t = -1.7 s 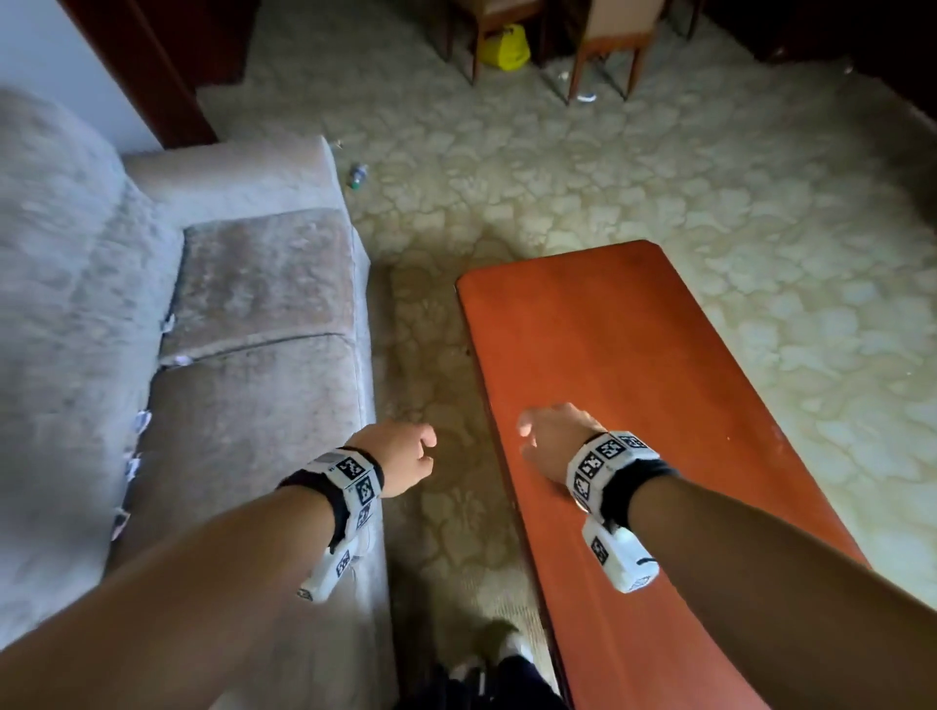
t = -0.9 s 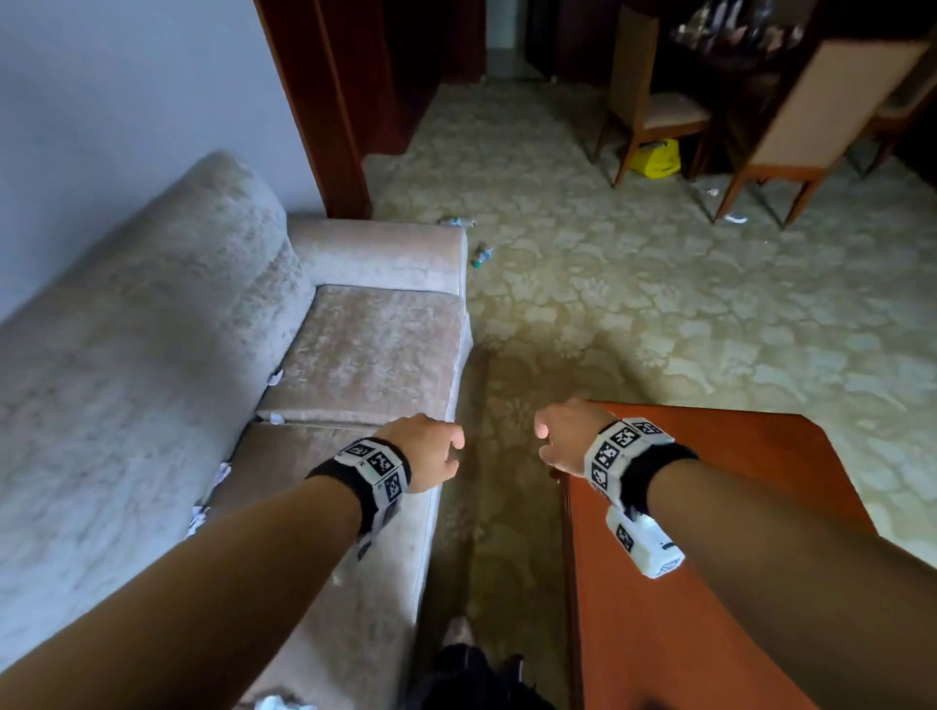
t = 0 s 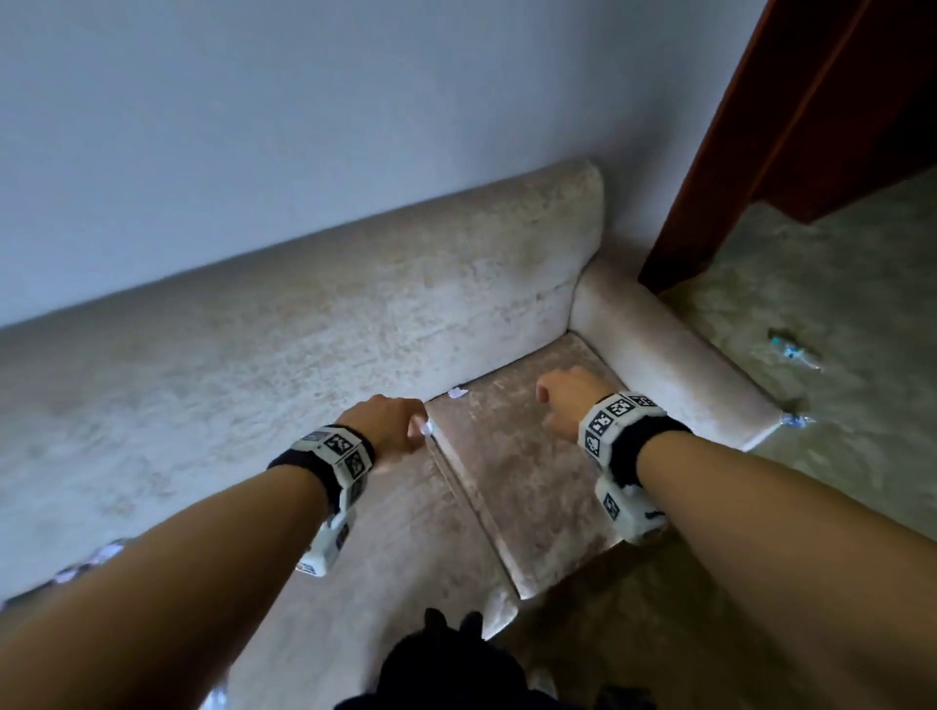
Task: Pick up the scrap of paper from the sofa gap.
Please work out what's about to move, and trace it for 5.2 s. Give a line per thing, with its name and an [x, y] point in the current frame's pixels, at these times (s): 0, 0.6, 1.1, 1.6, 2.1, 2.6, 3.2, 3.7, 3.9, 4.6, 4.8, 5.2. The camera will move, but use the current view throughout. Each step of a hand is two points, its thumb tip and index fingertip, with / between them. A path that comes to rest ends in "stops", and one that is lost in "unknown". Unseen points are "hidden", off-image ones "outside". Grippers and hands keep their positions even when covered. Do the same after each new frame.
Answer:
small white paper scrap: [425, 427] [425, 427] [425, 427] [425, 427] [426, 422] [428, 432] [413, 460] [376, 474] [350, 491] hidden hidden hidden
small white paper scrap: [458, 392] [458, 392] [458, 392] [458, 392] [458, 392] [458, 392] [448, 396] [426, 424] [405, 430] hidden hidden hidden
left hand: [423, 433]/[427, 422] [372, 422]/[374, 418] [396, 417]/[398, 415] [426, 420]/[425, 421] [431, 434]/[431, 428] [427, 429]/[425, 433] [412, 457]/[414, 455] [373, 474]/[380, 473] [347, 491]/[355, 489] [306, 505]/[316, 500] [314, 493]/[316, 499] [316, 479]/[303, 473]
right hand: [550, 408]/[544, 403] [464, 381]/[465, 383] [462, 379]/[459, 378] [475, 390]/[473, 388] [473, 401]/[473, 400] [463, 395]/[464, 394] [451, 414]/[449, 396] [426, 419]/[425, 421] [406, 427]/[405, 426] [385, 445]/[378, 452] [374, 460]/[367, 467] [355, 471]/[357, 467]

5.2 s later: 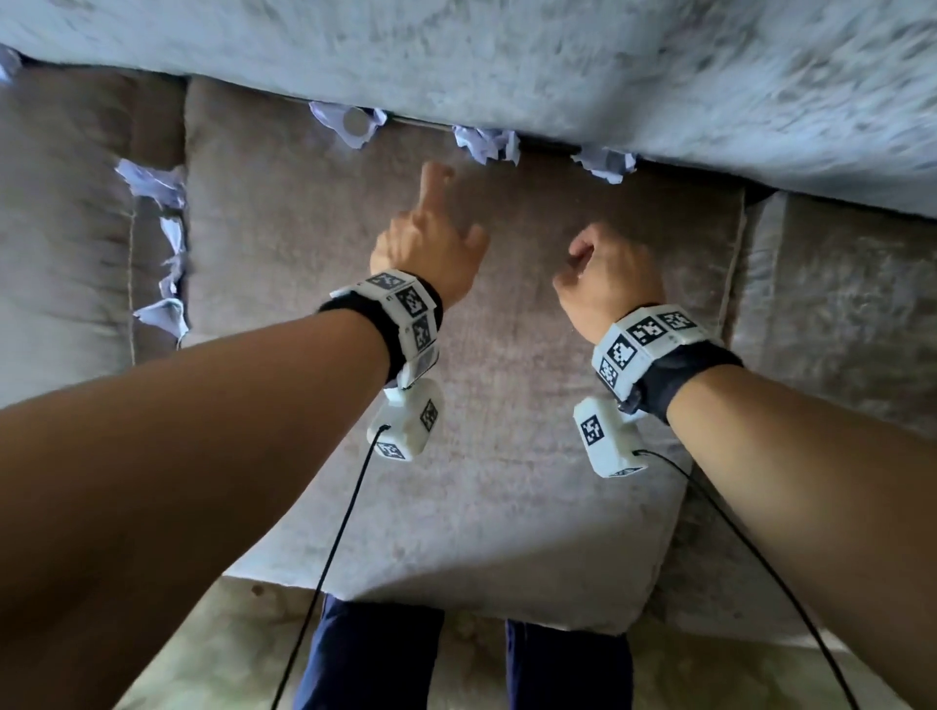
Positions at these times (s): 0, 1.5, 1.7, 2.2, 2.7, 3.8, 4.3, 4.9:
crumpled white paper scrap: [486, 143] [492, 201] [489, 204] [474, 205] [490, 217] hidden hidden hidden
crumpled white paper scrap: [605, 163] [605, 163] [605, 163] [599, 158] [606, 164] [611, 162] [523, 188] [300, 187]
left hand: [474, 224]/[453, 178] [488, 204]/[480, 231] [486, 206]/[475, 231] [486, 209]/[485, 190] [500, 215]/[501, 212] [612, 162]/[588, 147] [563, 174]/[525, 190] [309, 185]/[319, 186]
right hand: [563, 265]/[569, 253] [612, 184]/[606, 166] [613, 173]/[613, 166] [598, 176]/[621, 181] [638, 206]/[643, 204] [736, 234]/[701, 231] [650, 220]/[634, 222] [465, 193]/[451, 197]

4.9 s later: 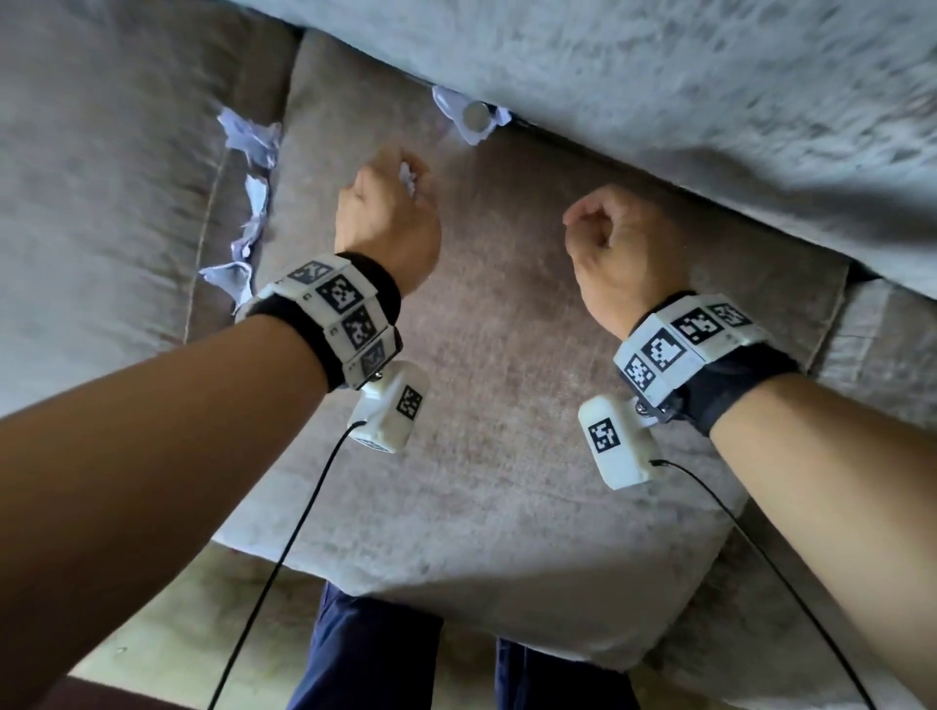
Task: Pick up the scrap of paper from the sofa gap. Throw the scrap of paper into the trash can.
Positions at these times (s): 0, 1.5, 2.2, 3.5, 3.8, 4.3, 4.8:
crumpled white paper scrap: [407, 179] [411, 134] [426, 130] hidden hidden hidden hidden
crumpled white paper scrap: [470, 114] [456, 115] [472, 143] hidden hidden outside outside
silver coin: [476, 116] [517, 127] [576, 183] hidden hidden hidden outside
left hand: [419, 180]/[428, 182] [438, 120]/[418, 71] [425, 128]/[446, 129] unknown
right hand: [582, 223]/[564, 222] [505, 123]/[524, 167] [559, 178]/[573, 221] unknown

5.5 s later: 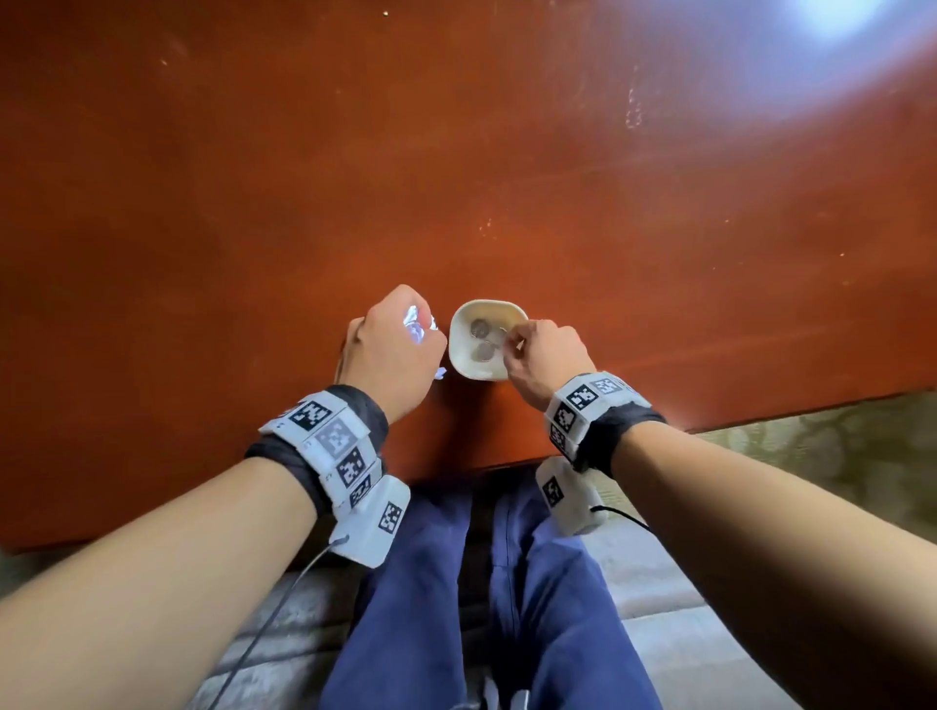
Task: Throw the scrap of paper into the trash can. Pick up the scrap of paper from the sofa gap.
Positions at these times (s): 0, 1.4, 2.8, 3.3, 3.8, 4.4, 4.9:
crumpled white paper scrap: [416, 324] [616, 135] [892, 129] [892, 129] [892, 129] hidden hidden
left hand: [420, 327]/[424, 325] [798, 32]/[790, 34] outside outside outside outside outside
right hand: [506, 341]/[506, 355] [818, 133]/[789, 141] outside outside outside outside outside

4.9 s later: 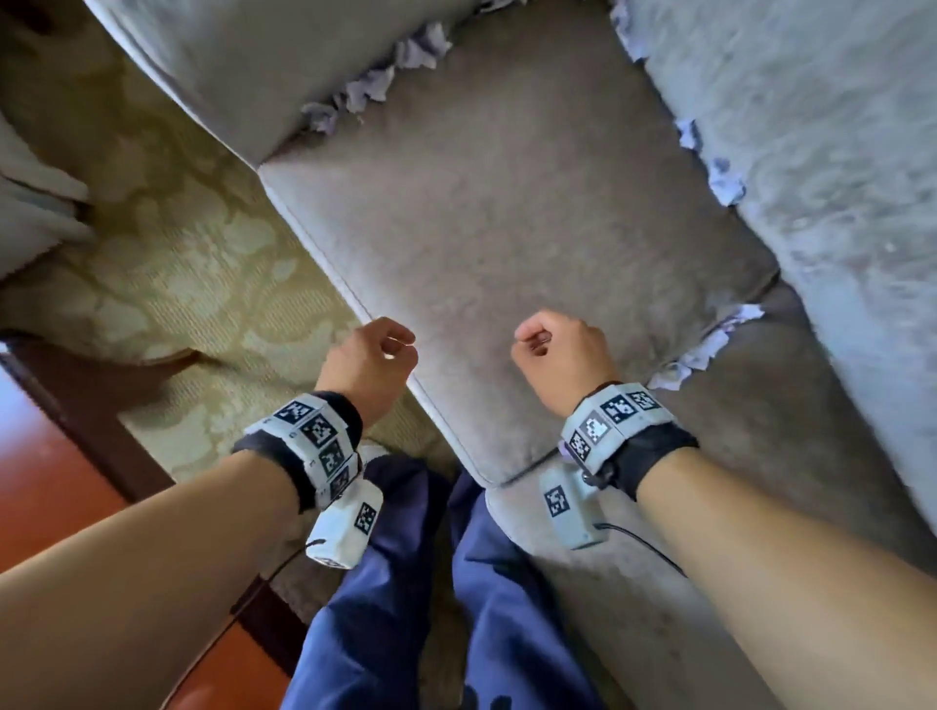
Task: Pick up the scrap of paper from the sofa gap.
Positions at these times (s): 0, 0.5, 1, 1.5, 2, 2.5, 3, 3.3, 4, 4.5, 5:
crumpled white paper scrap: hidden [617, 435] [617, 435] [621, 432] [627, 406] [605, 394] [623, 401] [630, 427] hidden hidden hidden
crumpled white paper scrap: [608, 415] [608, 415] [608, 415] [608, 415] [608, 415] [605, 414] [663, 418] [682, 451] [685, 474] [657, 444] [624, 432]
white paper strip: hidden [579, 438] [579, 438] [579, 438] [579, 438] [579, 438] [579, 438] [579, 438] [587, 431] [586, 420] [561, 386]
left hand: [410, 346]/[415, 339] [606, 390]/[615, 389] [599, 456]/[578, 428] [604, 445]/[595, 425] [600, 402]/[603, 405] [584, 394]/[595, 385] [617, 403]/[618, 399] [616, 426]/[612, 427] [604, 442]/[588, 426] [598, 420]/[586, 434] [578, 381]/[574, 387]
right hand: [521, 346]/[514, 344] [715, 436]/[708, 431] [642, 460]/[638, 457] [655, 468]/[650, 465] [647, 436]/[653, 426] [625, 421]/[624, 418] [675, 428]/[685, 443] [699, 460]/[681, 447] [693, 478]/[695, 496] [664, 443]/[651, 448] [602, 423]/[607, 412]

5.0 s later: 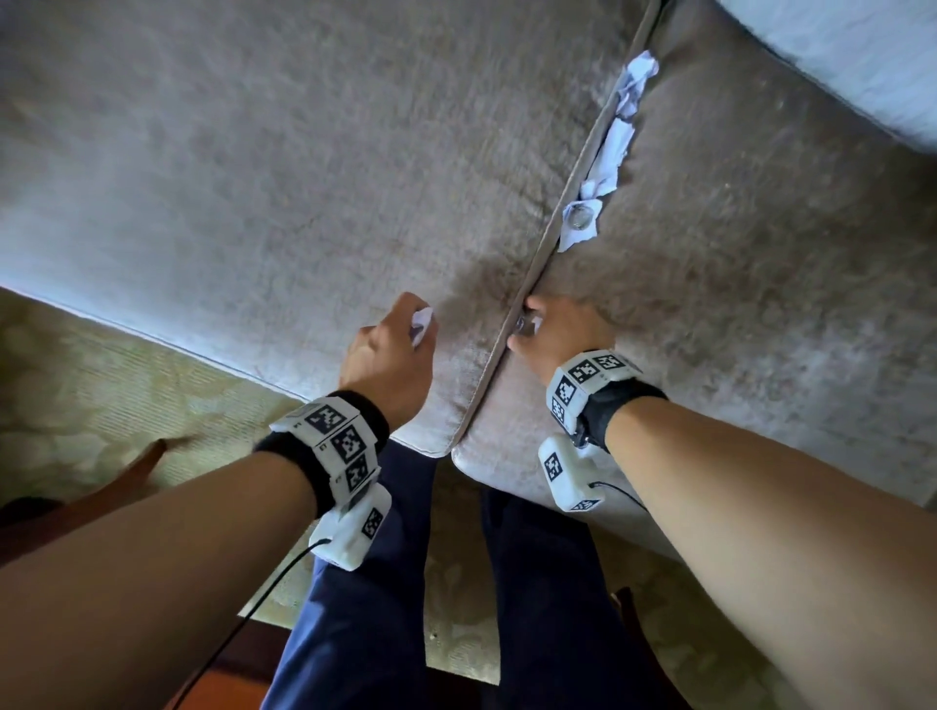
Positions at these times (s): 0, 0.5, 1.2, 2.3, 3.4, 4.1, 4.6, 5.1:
crumpled white paper scrap: [556, 323] [518, 326] [595, 305] [670, 260] hidden [630, 231] [666, 248] [677, 265]
white paper strip: [422, 325] [402, 325] [506, 279] [573, 189] [567, 177] [563, 163] [555, 144] hidden
torn white paper scrap: [580, 223] [580, 223] [580, 223] [580, 223] [583, 206] [573, 196] [567, 169] [553, 169]
left hand: [429, 311]/[431, 321] [409, 315]/[410, 332] [514, 274]/[511, 293] [586, 204]/[575, 208] [572, 181]/[558, 190] [575, 183]/[560, 190] [573, 168]/[555, 180] [562, 195]/[570, 183]
right hand: [515, 330]/[520, 312] [507, 334]/[518, 323] [607, 308]/[583, 305] [654, 245]/[653, 257] [558, 240]/[558, 232] [623, 220]/[617, 243] [658, 234]/[637, 238] [670, 254]/[648, 258]

